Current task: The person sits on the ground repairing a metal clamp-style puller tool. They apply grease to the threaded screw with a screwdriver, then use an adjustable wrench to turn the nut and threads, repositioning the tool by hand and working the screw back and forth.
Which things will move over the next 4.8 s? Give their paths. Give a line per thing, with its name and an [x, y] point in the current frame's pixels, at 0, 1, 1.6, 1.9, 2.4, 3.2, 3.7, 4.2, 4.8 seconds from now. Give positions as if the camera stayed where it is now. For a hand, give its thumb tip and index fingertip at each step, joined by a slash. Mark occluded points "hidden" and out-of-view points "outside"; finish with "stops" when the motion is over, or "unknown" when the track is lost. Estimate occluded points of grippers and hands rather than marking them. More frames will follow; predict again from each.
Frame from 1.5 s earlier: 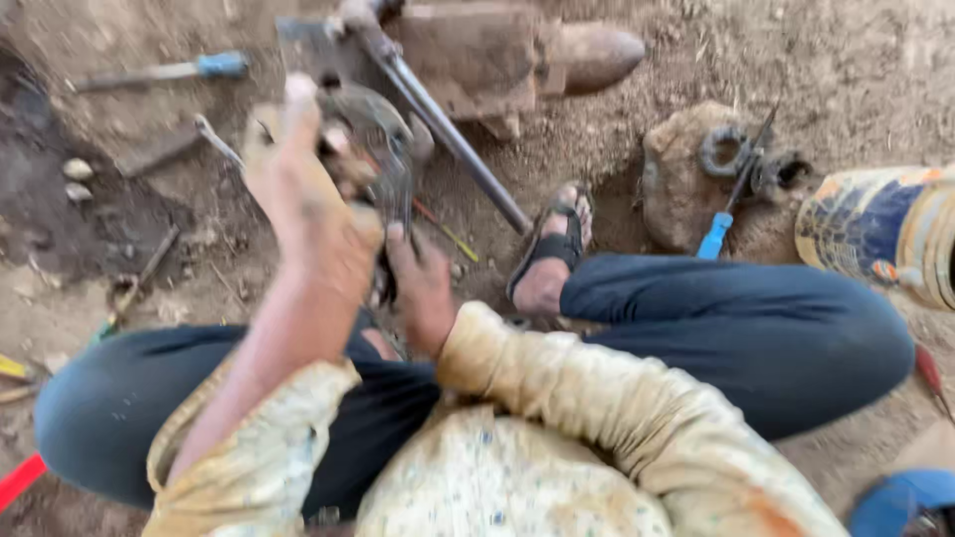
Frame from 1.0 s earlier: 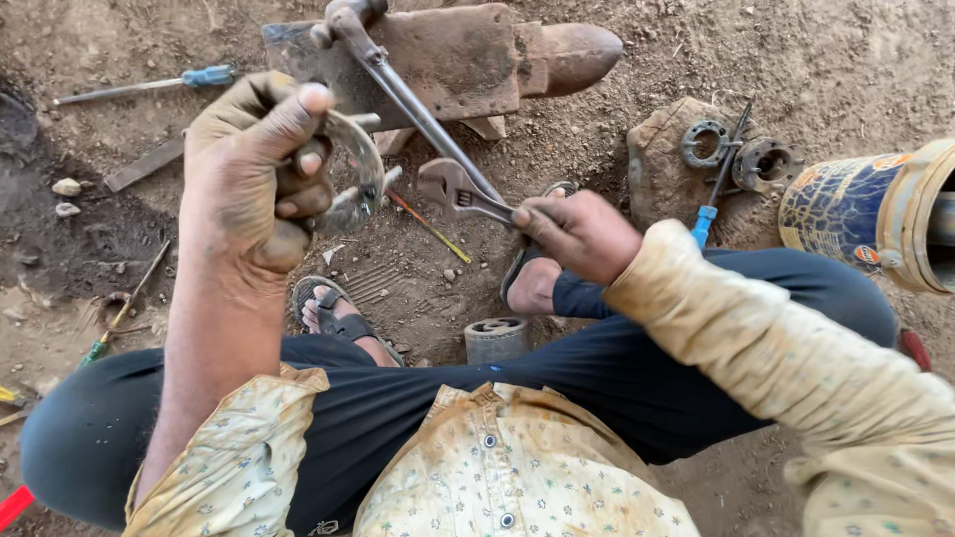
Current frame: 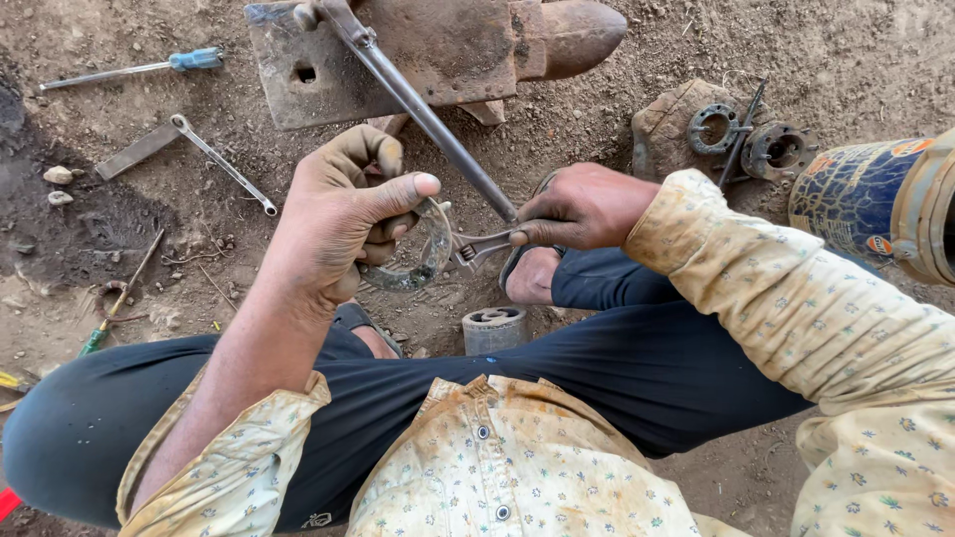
metal ring with long threaded rods: [409, 242] [254, 131] [233, 203] [205, 216] [236, 215] [401, 304] [418, 284] [417, 295] [410, 273]
adjustable wrench: [492, 242] [445, 202] [445, 228] [430, 255] [475, 223] [495, 302] [499, 294] [495, 287] [489, 283]
left hand: [427, 173]/[387, 169] [146, 73]/[177, 77] [131, 134]/[161, 150] [92, 136]/[136, 150] [122, 135]/[162, 158] [416, 251]/[394, 240] [443, 224]/[420, 219] [450, 242]/[429, 230] [429, 204]/[398, 195]
right hand: [521, 243]/[520, 232] [456, 243]/[445, 256] [477, 283]/[471, 277] [467, 306]/[465, 292] [507, 276]/[505, 245] [539, 311]/[520, 290] [534, 302]/[515, 289] [540, 290]/[523, 277] [525, 289]/[515, 277]

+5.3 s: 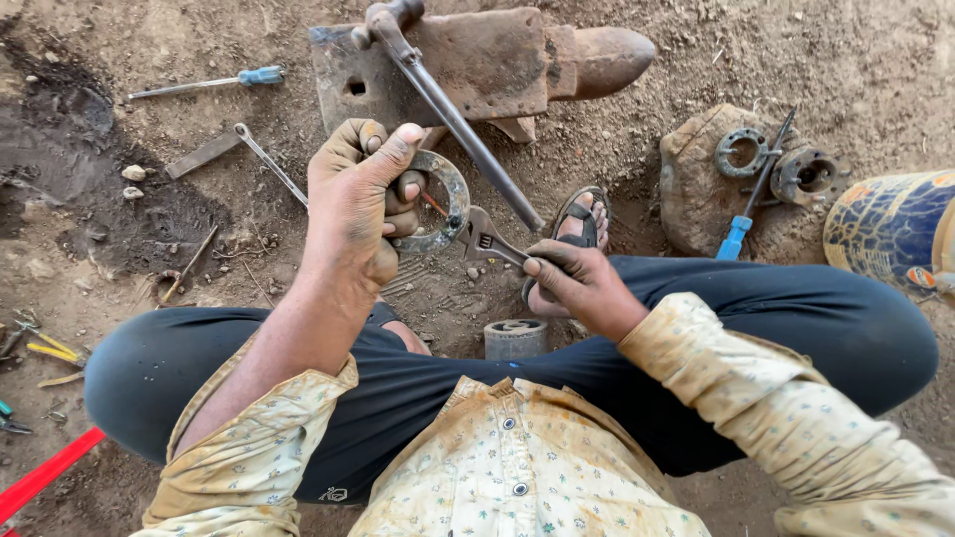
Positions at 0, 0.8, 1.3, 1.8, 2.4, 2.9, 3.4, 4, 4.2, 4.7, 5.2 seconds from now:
metal ring with long threaded rods: [424, 201] [411, 193] [467, 309] [394, 177] [368, 152] [382, 162] [406, 204] [426, 218] [386, 154] [375, 149] [402, 169]
adjustable wrench: [507, 251] [481, 238] [530, 275] [524, 206] [479, 204] [471, 205] [489, 237] [536, 222] [515, 194] [479, 198] [469, 208]
left hand: [407, 128]/[372, 150] [395, 129]/[413, 139] [521, 294]/[513, 298] [365, 118]/[380, 125] [307, 110]/[324, 109] [321, 120]/[338, 114] [406, 147]/[417, 167] [426, 173]/[439, 183] [340, 102]/[365, 100] [311, 115]/[335, 104] [345, 130]/[372, 124]
right hand: [531, 269]/[524, 268] [500, 266]/[500, 273] [545, 301]/[516, 275] [551, 227]/[551, 219] [489, 238]/[485, 233] [480, 240]/[478, 235] [507, 259]/[514, 251] [565, 233]/[571, 227] [533, 225]/[534, 222] [485, 234]/[478, 239] [478, 235]/[480, 245]

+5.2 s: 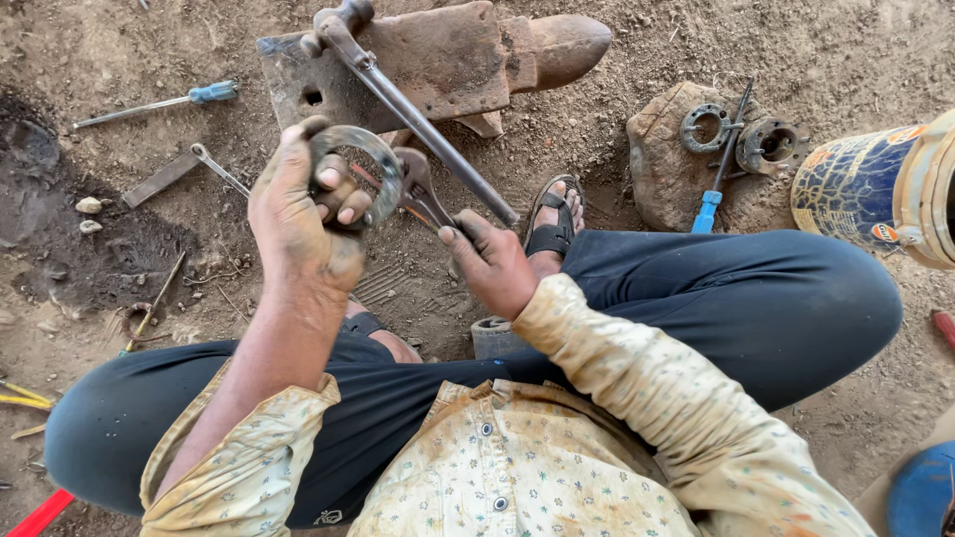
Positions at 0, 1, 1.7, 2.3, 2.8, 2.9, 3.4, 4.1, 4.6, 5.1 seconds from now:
metal ring with long threaded rods: [357, 175] [344, 155] [348, 161] [445, 303] [370, 175] [352, 160] [335, 144] [383, 205] [404, 233] [335, 149]
adjustable wrench: [433, 207] [470, 181] [434, 194] [507, 256] [489, 205] [478, 195] [443, 183] [462, 223] [494, 216] [461, 194]
left hand: [292, 140]/[320, 131] [283, 112]/[307, 102] [278, 136]/[300, 122] [505, 270]/[494, 283] [335, 116]/[363, 121] [299, 104]/[327, 101] [263, 116]/[286, 104] [382, 157]/[399, 177] [403, 190]/[414, 205] [272, 115]/[292, 105]
right hand: [444, 234]/[448, 244] [486, 209]/[488, 219] [448, 224]/[448, 237] [519, 260]/[521, 241] [517, 216]/[520, 214] [506, 212]/[512, 217] [459, 218]/[457, 227] [478, 246]/[489, 244] [525, 228]/[523, 223] [481, 228]/[482, 238]

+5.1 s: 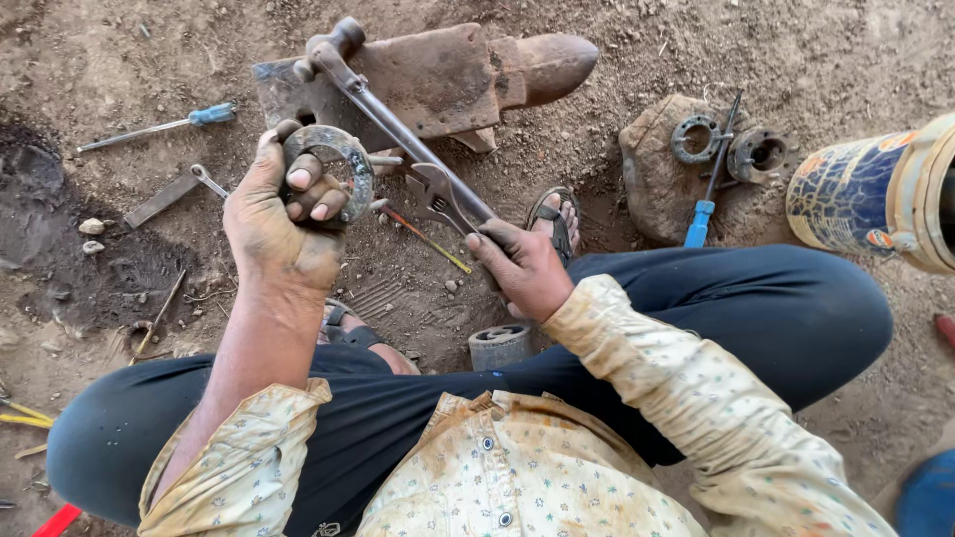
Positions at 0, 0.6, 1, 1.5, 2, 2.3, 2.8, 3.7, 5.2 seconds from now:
metal ring with long threaded rods: [328, 173] [337, 179] [367, 218] [393, 271] [344, 176] [365, 233] [388, 258] [377, 237] [378, 221]
adjustable wrench: [452, 212] [440, 213] [454, 237] [495, 231] [459, 211] [471, 246] [471, 267] [490, 233] [489, 223]
left hand: [266, 143]/[286, 133] [271, 154]/[291, 141] [351, 165]/[373, 179] [409, 230]/[420, 244] [286, 142]/[308, 134] [343, 170]/[363, 184] [379, 199]/[388, 217] [364, 178]/[369, 186] [340, 157]/[347, 169]
right hand: [472, 245]/[474, 254] [453, 245]/[454, 251] [473, 263]/[483, 265] [531, 245]/[533, 239] [485, 244]/[484, 247] [501, 266]/[503, 261] [500, 279]/[501, 279] [523, 249]/[512, 234] [514, 235]/[514, 236]

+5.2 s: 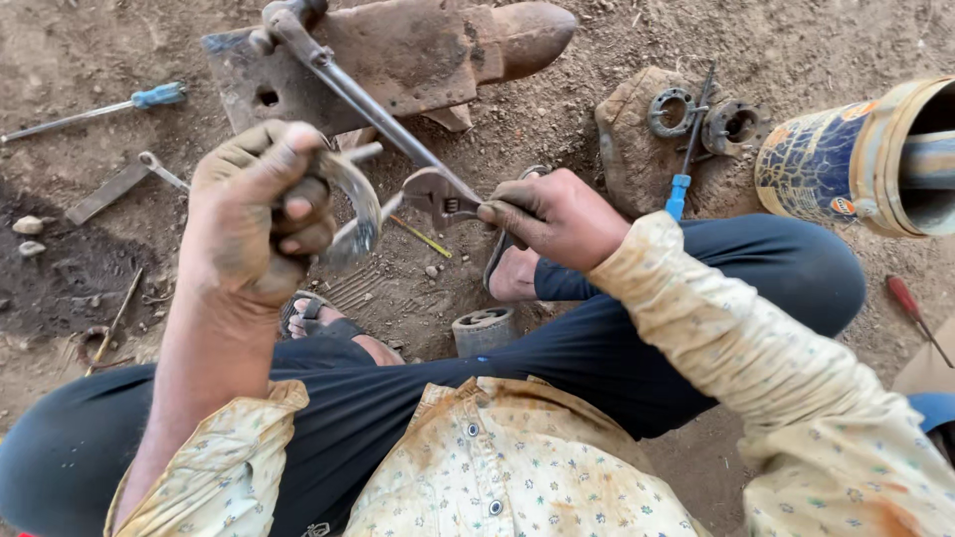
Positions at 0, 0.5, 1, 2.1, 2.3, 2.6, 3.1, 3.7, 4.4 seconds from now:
metal ring with long threaded rods: [343, 206] [390, 289] [330, 163] [398, 282] [378, 237] [350, 171] [359, 231] [396, 283] [359, 163]
adjustable wrench: [463, 204] [468, 253] [404, 188] [469, 258] [450, 239] [395, 198] [465, 210] [470, 253] [414, 180]
left hand: [296, 136]/[305, 149] [410, 246]/[407, 254] [253, 108]/[273, 116] [420, 231]/[415, 241] [366, 176]/[364, 181] [269, 109]/[283, 121] [329, 157]/[339, 169] [409, 231]/[410, 242] [250, 105]/[278, 131]
right hand: [490, 216]/[489, 217] [495, 248]/[492, 239] [403, 201]/[395, 222] [486, 261]/[492, 254] [473, 245]/[476, 242] [395, 207]/[382, 221] [488, 220]/[487, 211] [491, 254]/[501, 244] [393, 188]/[382, 200]

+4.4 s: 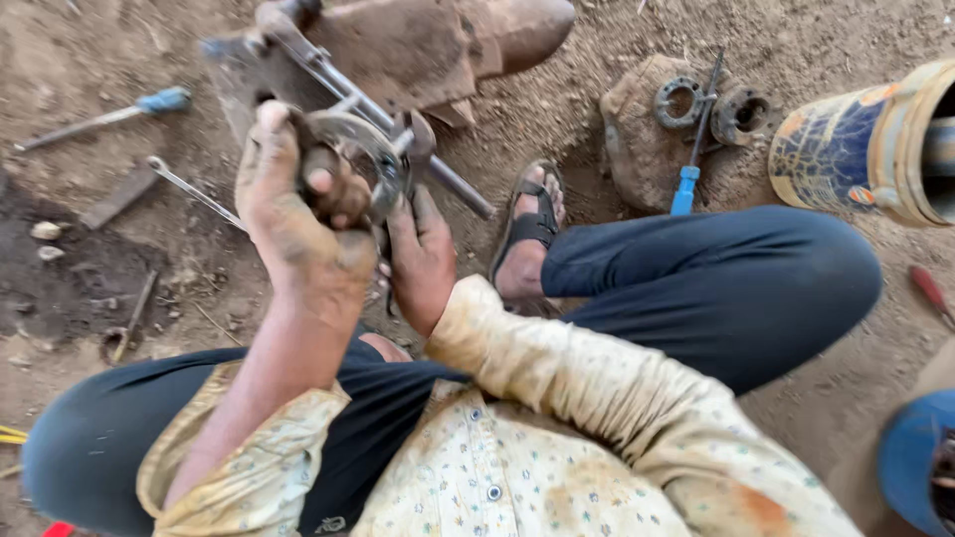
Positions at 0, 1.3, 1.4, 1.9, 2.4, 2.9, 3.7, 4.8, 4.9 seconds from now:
metal ring with long threaded rods: [352, 161] [380, 255] [358, 230] [324, 172] [375, 258] [412, 311] [309, 162] [405, 279] [407, 277]
adjustable wrench: [410, 176] [454, 244] [440, 228] [416, 187] [474, 231] [478, 278] [429, 197] [474, 262] [474, 264]
left hand: [241, 106]/[270, 131] [372, 193]/[375, 201] [327, 158]/[333, 167] [241, 121]/[259, 133] [359, 202]/[362, 209] [446, 269]/[440, 277] [222, 108]/[238, 127] [422, 220]/[404, 215] [424, 215]/[403, 211]
right hand: [389, 185]/[380, 197] [471, 254]/[477, 247] [452, 244]/[458, 244] [420, 213]/[412, 224] [495, 245]/[497, 235] [491, 293]/[506, 279] [431, 223]/[423, 229] [494, 272]/[501, 267] [491, 276]/[493, 271]

